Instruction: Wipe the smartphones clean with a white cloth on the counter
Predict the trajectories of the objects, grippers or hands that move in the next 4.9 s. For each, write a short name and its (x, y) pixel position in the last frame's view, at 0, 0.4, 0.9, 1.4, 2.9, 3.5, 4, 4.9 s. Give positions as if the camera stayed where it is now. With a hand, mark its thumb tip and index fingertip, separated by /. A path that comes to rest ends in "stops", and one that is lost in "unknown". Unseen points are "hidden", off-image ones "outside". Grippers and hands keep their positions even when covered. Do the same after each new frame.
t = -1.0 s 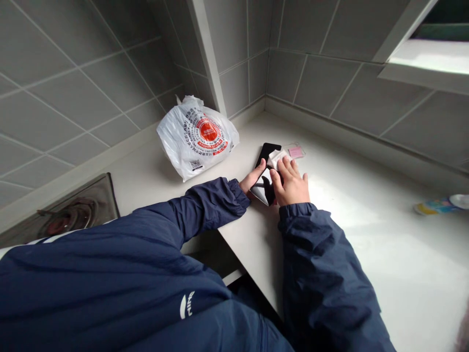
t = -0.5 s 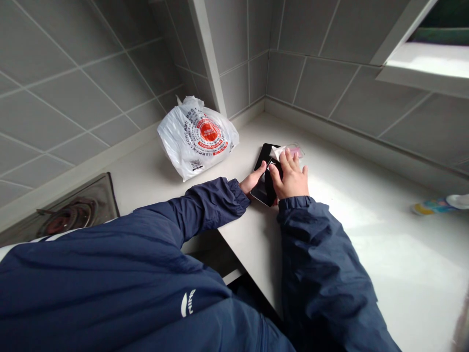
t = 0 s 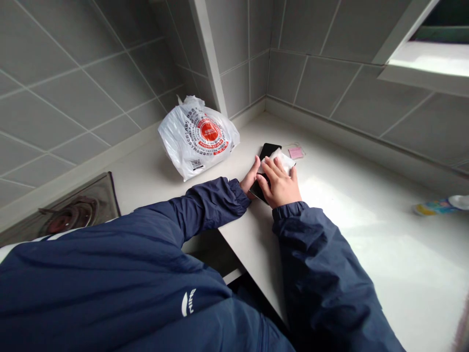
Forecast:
white-backed smartphone: (277, 173) (275, 170) (273, 170) (277, 171) (279, 169) (269, 179) (268, 180) (274, 171)
white cloth: (279, 161) (268, 171) (261, 179) (270, 161) (270, 168) (280, 155) (284, 159) (258, 187)
left hand: (257, 158)/(284, 162) (256, 156)/(287, 166) (254, 156)/(289, 175) (258, 157)/(283, 158) (256, 156)/(283, 158) (261, 158)/(283, 157) (265, 161)/(287, 164) (257, 157)/(290, 170)
right hand: (258, 176)/(260, 163) (252, 189)/(254, 173) (250, 203)/(251, 185) (255, 181)/(260, 164) (252, 187)/(258, 169) (263, 169)/(273, 154) (272, 174)/(282, 160) (256, 205)/(255, 188)

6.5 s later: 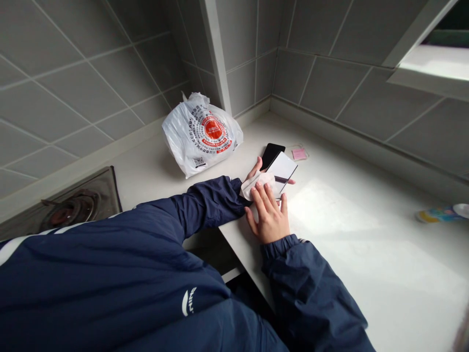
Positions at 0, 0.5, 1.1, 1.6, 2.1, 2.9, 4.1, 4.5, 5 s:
white-backed smartphone: (278, 174) (278, 174) (279, 173) (276, 174) (273, 185) (281, 170) (278, 170) stops
white cloth: (258, 186) (257, 187) (259, 185) (280, 181) (293, 162) (272, 165) (262, 181) (267, 172) (269, 169)
left hand: (259, 159)/(293, 182) (258, 159)/(294, 175) (258, 158)/(292, 178) (265, 161)/(292, 168) (273, 169)/(291, 182) (259, 159)/(280, 165) unknown
right hand: (248, 207)/(251, 188) (250, 208)/(251, 190) (253, 207)/(255, 189) (266, 200)/(276, 182) (279, 175)/(292, 161) (254, 181)/(260, 165) (256, 197)/(254, 185) (258, 194)/(263, 179) (262, 191)/(266, 176)

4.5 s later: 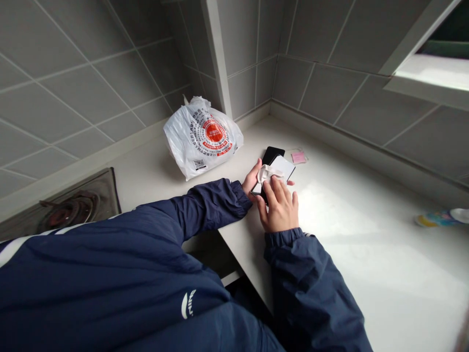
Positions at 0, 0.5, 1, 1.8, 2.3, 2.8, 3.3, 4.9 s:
white-backed smartphone: (277, 173) (277, 174) (280, 175) (279, 172) (278, 176) (280, 176) (268, 189) hidden
white cloth: (268, 175) (270, 172) (265, 184) (265, 183) (254, 187) (260, 178) (278, 161) (276, 188)
left hand: (260, 162)/(288, 173) (261, 162)/(287, 169) (262, 163)/(285, 173) (260, 161)/(292, 173) (258, 159)/(292, 185) (259, 161)/(278, 170) (264, 165)/(288, 168) unknown
right hand: (259, 196)/(264, 182) (263, 194)/(267, 179) (265, 196)/(264, 188) (264, 197)/(265, 183) (249, 204)/(247, 191) (255, 196)/(259, 179) (268, 175)/(273, 162) (254, 202)/(272, 189)

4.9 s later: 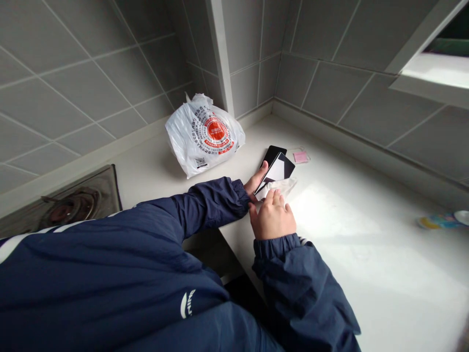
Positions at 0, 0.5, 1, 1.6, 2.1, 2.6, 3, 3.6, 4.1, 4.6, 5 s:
white-backed smartphone: hidden (277, 169) (276, 169) (276, 177) (270, 189) (272, 185) (276, 173) (275, 175) (276, 169) (286, 165) (287, 169)
white cloth: (276, 189) (269, 185) (266, 183) (281, 160) (279, 158) (282, 165) (282, 182) (268, 197) (269, 181) (286, 185) (298, 196)
right hand: (254, 202)/(273, 189) (241, 212)/(261, 188) (237, 214)/(257, 189) (264, 182)/(269, 164) (274, 171)/(286, 154) (268, 182)/(285, 169) (259, 197)/(273, 184) (255, 207)/(265, 199) (263, 195)/(265, 183) (287, 187)/(289, 177) (296, 185)/(303, 187)

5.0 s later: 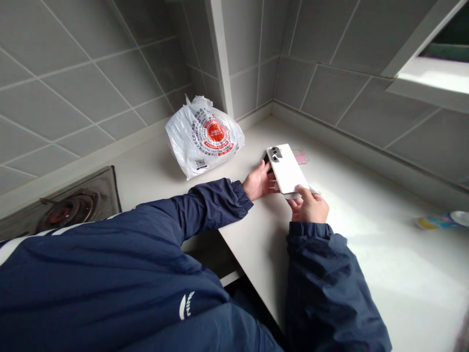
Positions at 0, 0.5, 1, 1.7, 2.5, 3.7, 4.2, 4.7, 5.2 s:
white-backed smartphone: (287, 169) (275, 170) (274, 171) (278, 170) (275, 168) (273, 170) (280, 168) (275, 179) (270, 189)
white cloth: (299, 196) (268, 201) (310, 174) (272, 180) (267, 177) (277, 186) (278, 178) (294, 161) (285, 159)
left hand: (266, 161)/(284, 158) (262, 160)/(288, 168) (262, 161)/(287, 168) (266, 164)/(294, 180) (259, 160)/(287, 169) (255, 158)/(288, 168) (261, 162)/(293, 173) unknown
right hand: (296, 185)/(303, 187) (275, 186)/(278, 201) (300, 184)/(292, 184) (250, 201)/(261, 179) (249, 200)/(256, 182) (246, 202)/(266, 185) (249, 199)/(263, 179) (263, 179)/(276, 159) (272, 169)/(290, 150)

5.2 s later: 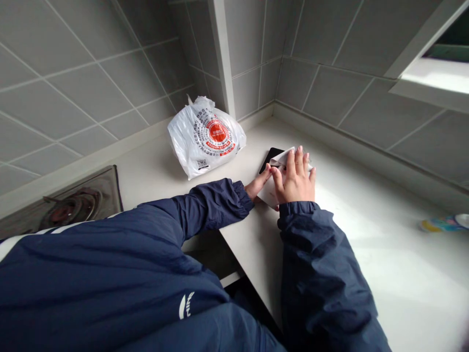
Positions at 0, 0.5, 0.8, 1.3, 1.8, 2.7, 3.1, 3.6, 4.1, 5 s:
white-backed smartphone: (272, 190) (274, 186) (274, 183) (280, 170) (275, 170) (277, 170) (278, 168) (281, 170) (278, 176) (280, 169)
white cloth: (287, 159) (294, 162) (286, 164) (280, 181) (276, 189) (281, 187) (278, 180) (286, 172) (289, 164) (289, 167)
left hand: (270, 166)/(288, 169) (270, 166)/(295, 174) (268, 163)/(293, 167) (265, 162)/(294, 174) (260, 158)/(288, 162) (262, 160)/(286, 165) stops
right hand: (274, 169)/(292, 150) (277, 173)/(301, 157) (269, 177)/(288, 160) (259, 188)/(280, 175) (244, 208)/(265, 187) (256, 200)/(272, 180) (248, 203)/(263, 180) (254, 190)/(269, 171) (260, 186)/(267, 168) (264, 187)/(273, 169)

